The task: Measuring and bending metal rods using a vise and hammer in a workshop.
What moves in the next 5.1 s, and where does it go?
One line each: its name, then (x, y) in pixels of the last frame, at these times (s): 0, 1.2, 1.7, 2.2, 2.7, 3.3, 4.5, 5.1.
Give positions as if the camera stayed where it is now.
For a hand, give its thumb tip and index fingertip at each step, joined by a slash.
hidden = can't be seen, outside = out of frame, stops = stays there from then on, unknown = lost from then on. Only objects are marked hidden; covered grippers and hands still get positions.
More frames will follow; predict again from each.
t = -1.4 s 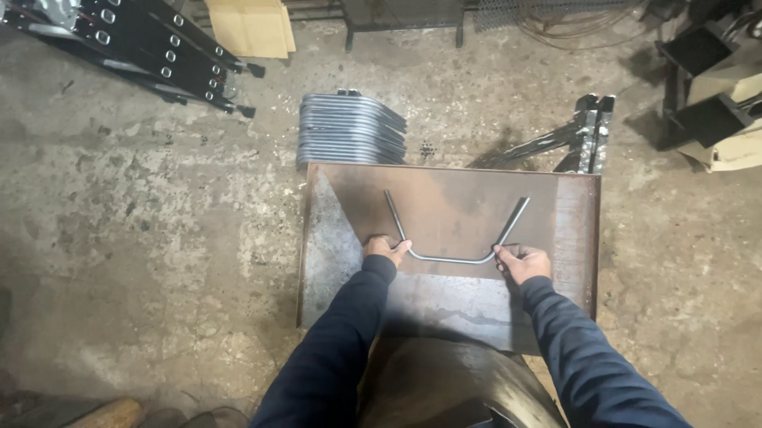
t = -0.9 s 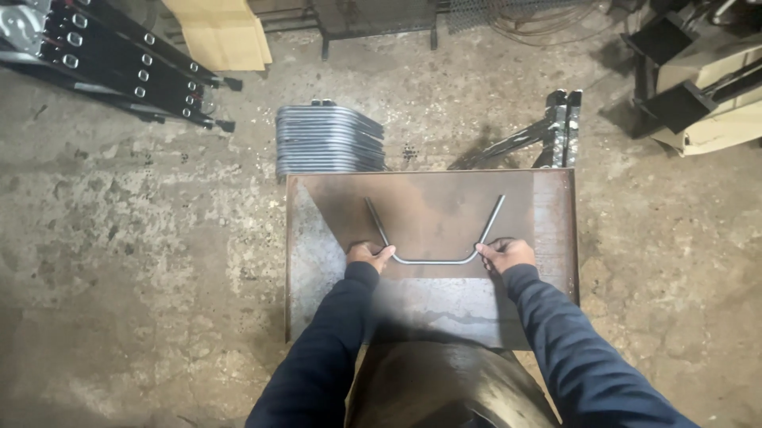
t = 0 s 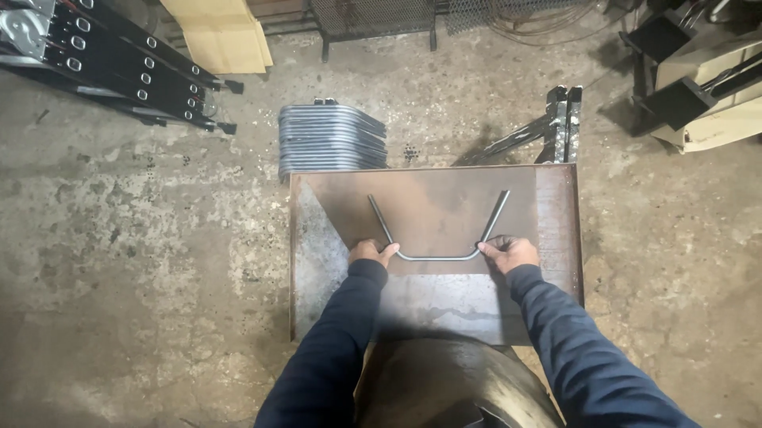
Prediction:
U-shaped bent metal rod: (437, 258) (454, 294) (442, 321) (440, 346) (442, 347) (440, 348) outside outside
left hand: (398, 246)/(379, 253) (450, 331)/(441, 319) (408, 334)/(401, 326) (393, 324)/(391, 337) (390, 331)/(385, 340) (391, 318)/(386, 319) outside outside
right hand: (480, 246)/(487, 253) (472, 244)/(470, 244) (486, 294)/(487, 300) (485, 327)/(495, 342) (487, 327)/(504, 330) (484, 326)/(500, 328) outside outside

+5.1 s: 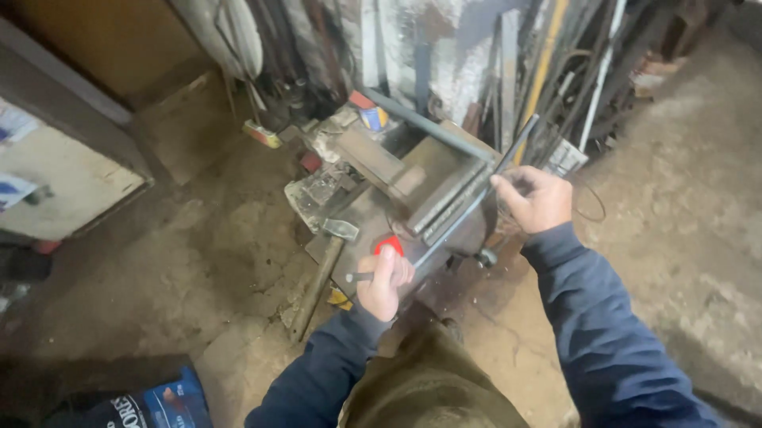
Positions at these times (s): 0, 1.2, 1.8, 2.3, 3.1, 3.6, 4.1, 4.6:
U-shaped bent metal rod: (443, 239) (452, 193) (446, 186) (429, 209) (446, 205) stops
wooden-handled hammer: (321, 273) (321, 273) (321, 273) (321, 273) (326, 263) (297, 242) (253, 220) (309, 260)
steel vise handle: (458, 251) (509, 221) (468, 285) (466, 288) (438, 303) stops
left hand: (385, 250)/(387, 284) (396, 212)/(402, 243) (391, 216)/(397, 238) (370, 217)/(385, 246) (327, 282)/(321, 286) (302, 270)/(302, 262) (266, 236)/(267, 240) (314, 278)/(316, 274)
right hand: (498, 185)/(509, 183) (510, 215)/(530, 191) (453, 317)/(452, 308) (415, 340)/(423, 322) (515, 55)/(501, 84) (498, 65)/(496, 94) (501, 74)/(498, 93) (504, 75)/(498, 90)

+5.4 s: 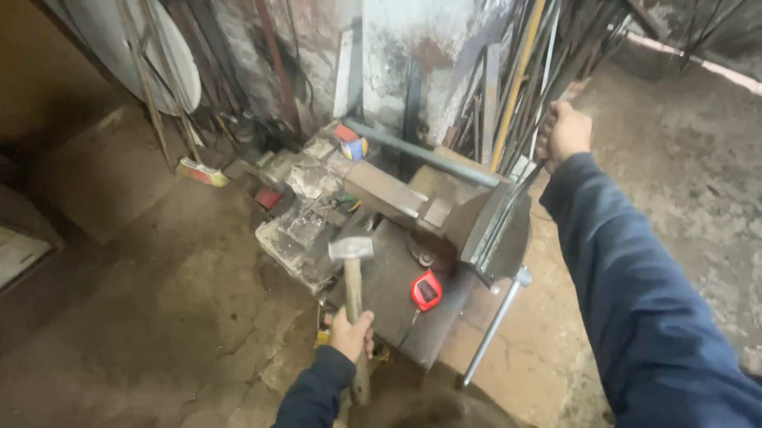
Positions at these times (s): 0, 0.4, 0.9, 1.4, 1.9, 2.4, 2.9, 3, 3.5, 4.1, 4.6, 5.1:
U-shaped bent metal rod: (499, 231) (500, 225) (494, 218) (513, 210) (620, 376) outside outside outside outside outside outside outside
wooden-handled hammer: (355, 303) (384, 312) (429, 289) stops
steel vise handle: (493, 329) (493, 329) (521, 256) (655, 274) hidden hidden hidden hidden hidden hidden hidden hidden
left hand: (372, 313)/(366, 315) (392, 311)/(376, 311) (503, 263)/(508, 249) (614, 270)/(606, 260) (720, 306)/(730, 318) outside outside outside outside outside stops
right hand: (557, 99)/(557, 119) (546, 270)/(561, 263) (519, 249)/(519, 252) (558, 352)/(551, 351) outside outside outside outside outside outside outside outside

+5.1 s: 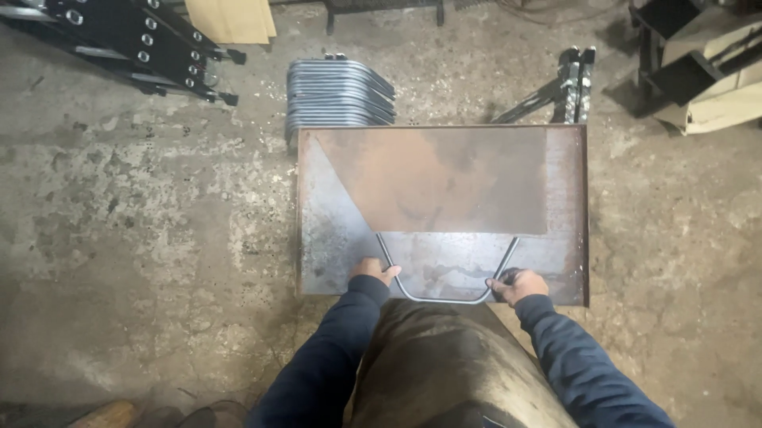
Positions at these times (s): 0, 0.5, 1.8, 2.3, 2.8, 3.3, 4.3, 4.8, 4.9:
U-shaped bent metal rod: (446, 301) (431, 334) outside outside outside outside outside stops
left hand: (400, 268)/(380, 275) (373, 340)/(368, 349) outside outside outside outside outside outside outside
right hand: (486, 282)/(502, 289) (467, 296)/(483, 285) outside outside outside outside outside outside outside

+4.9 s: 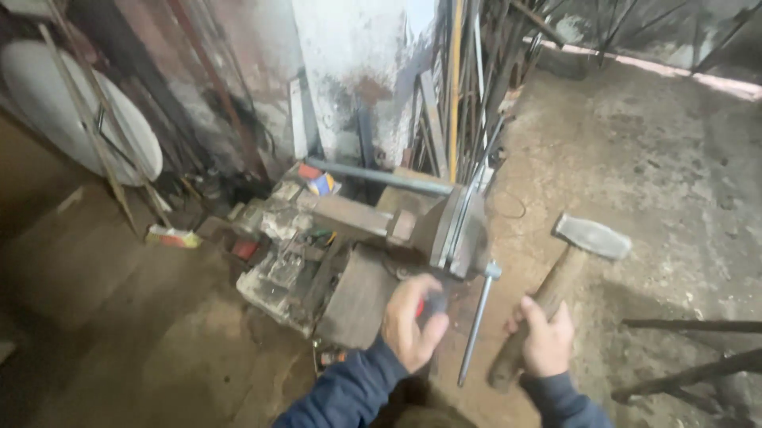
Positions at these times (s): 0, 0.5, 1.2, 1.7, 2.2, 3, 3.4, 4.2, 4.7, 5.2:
U-shaped bent metal rod: (460, 226) (465, 205) (464, 208) (460, 219) (460, 219) (468, 210) (518, 194) (760, 404) outside outside
wooden-handled hammer: (552, 291) (507, 185) (563, 162) (592, 226) (361, 330) (408, 289) hidden hidden hidden hidden
steel vise handle: (476, 325) (476, 325) (476, 325) (476, 325) (474, 318) (500, 263) (635, 280) hidden hidden hidden
left hand: (450, 315)/(442, 293) (471, 242)/(457, 263) (469, 243)/(461, 260) (487, 307)/(447, 252) (363, 386)/(351, 380) (470, 251)/(471, 240) (601, 208)/(598, 205) outside outside outside
right hand: (521, 301)/(525, 297) (502, 183)/(498, 186) (553, 166)/(550, 170) (554, 246)/(566, 230) (473, 319)/(489, 314) (500, 249)/(488, 248) (576, 389)/(558, 374) outside outside outside

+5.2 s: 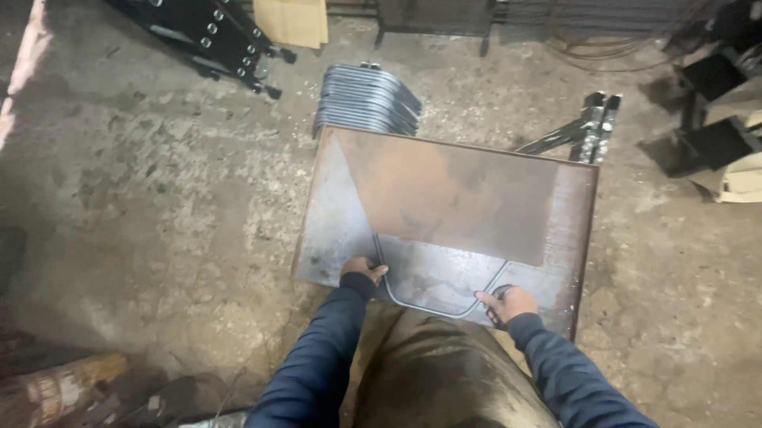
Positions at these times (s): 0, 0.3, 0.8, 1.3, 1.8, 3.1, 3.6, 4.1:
U-shaped bent metal rod: (426, 310) (427, 307) (426, 310) (428, 284) (442, 233) stops
left hand: (387, 266)/(375, 279) (384, 269)/(371, 280) (385, 272)/(364, 275) (388, 247)/(377, 251) (403, 201)/(391, 204) stops
right hand: (475, 293)/(491, 313) (473, 290)/(492, 315) (469, 288)/(490, 304) (475, 270)/(488, 270) (481, 219)/(493, 228) stops

